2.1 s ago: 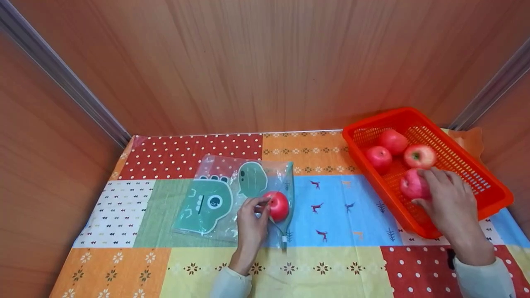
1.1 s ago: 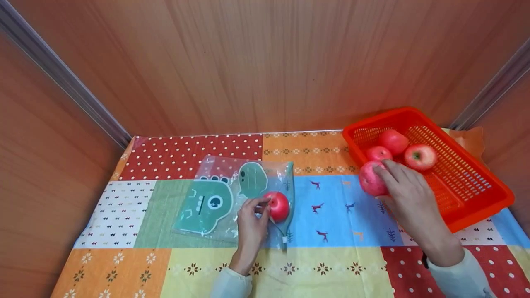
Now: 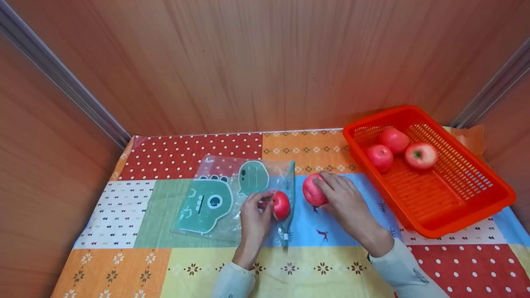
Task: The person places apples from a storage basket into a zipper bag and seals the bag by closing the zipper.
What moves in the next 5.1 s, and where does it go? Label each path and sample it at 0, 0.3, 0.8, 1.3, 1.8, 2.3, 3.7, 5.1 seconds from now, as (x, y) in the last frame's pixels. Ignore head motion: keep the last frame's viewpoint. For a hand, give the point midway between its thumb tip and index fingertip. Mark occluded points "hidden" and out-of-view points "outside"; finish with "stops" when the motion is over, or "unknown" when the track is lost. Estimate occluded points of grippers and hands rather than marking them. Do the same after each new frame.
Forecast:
pinkish red apple: (316, 190) (308, 190) (298, 189) (294, 188) (287, 189) (282, 190) (271, 188) (274, 189)
right hand: (313, 195) (305, 194) (293, 193) (290, 191) (284, 191) (279, 190) (271, 191) (315, 191)

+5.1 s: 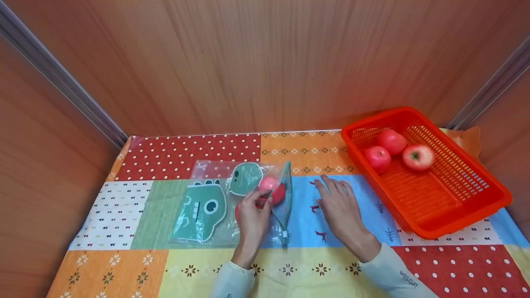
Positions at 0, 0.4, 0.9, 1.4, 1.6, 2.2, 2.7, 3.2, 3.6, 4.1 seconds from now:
right hand: (314, 192) (336, 184) (360, 177) (384, 174) (391, 174) (404, 166) (392, 163) (378, 161) (373, 159) (367, 161)

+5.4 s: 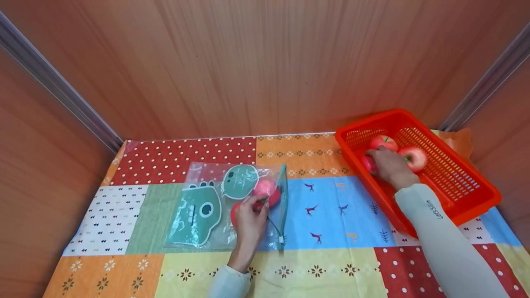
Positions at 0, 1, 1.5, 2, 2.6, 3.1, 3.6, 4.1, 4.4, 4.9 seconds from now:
deep red apple: (372, 163) (376, 168) (381, 174) (387, 176) (389, 172) (385, 168) (358, 177) (334, 193) (322, 200) (304, 205)
right hand: (362, 163) (364, 170) (369, 175) (379, 176) (387, 174) (384, 173) (357, 182) (333, 199) (321, 206) (302, 209)

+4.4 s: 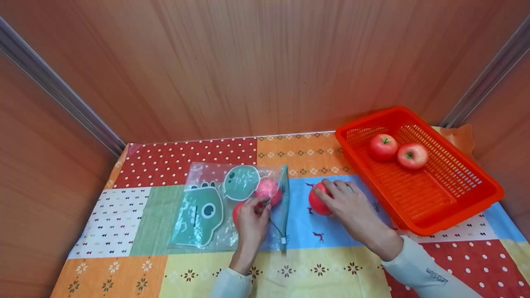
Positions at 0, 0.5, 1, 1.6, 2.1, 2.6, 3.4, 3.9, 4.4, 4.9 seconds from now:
deep red apple: (322, 199) (304, 204) (291, 206) (284, 207) (280, 208) (276, 207) (270, 205) (269, 204) stops
right hand: (322, 205) (302, 208) (290, 211) (281, 210) (273, 210) (269, 208) (264, 203) (263, 204) (279, 205) (300, 200)

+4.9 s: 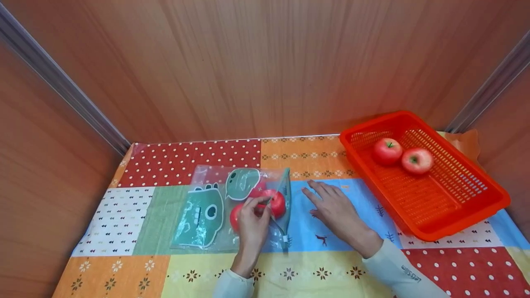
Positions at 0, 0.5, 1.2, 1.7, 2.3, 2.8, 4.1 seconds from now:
right hand: (303, 203) (322, 195) (352, 184) (378, 173) (400, 163) (409, 160) (410, 162)

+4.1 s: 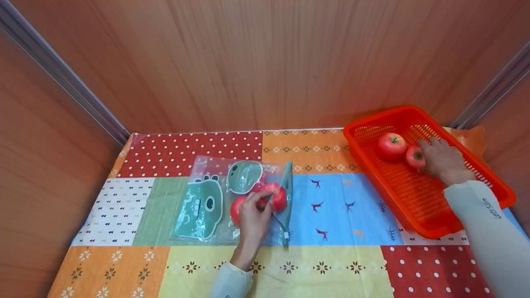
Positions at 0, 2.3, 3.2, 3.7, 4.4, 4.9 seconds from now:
red and pale yellow apple: (418, 156) (415, 173) (411, 178) (406, 184) (407, 186) (411, 176)
right hand: (414, 158) (403, 165) (400, 177) (396, 182) (397, 184) (403, 180)

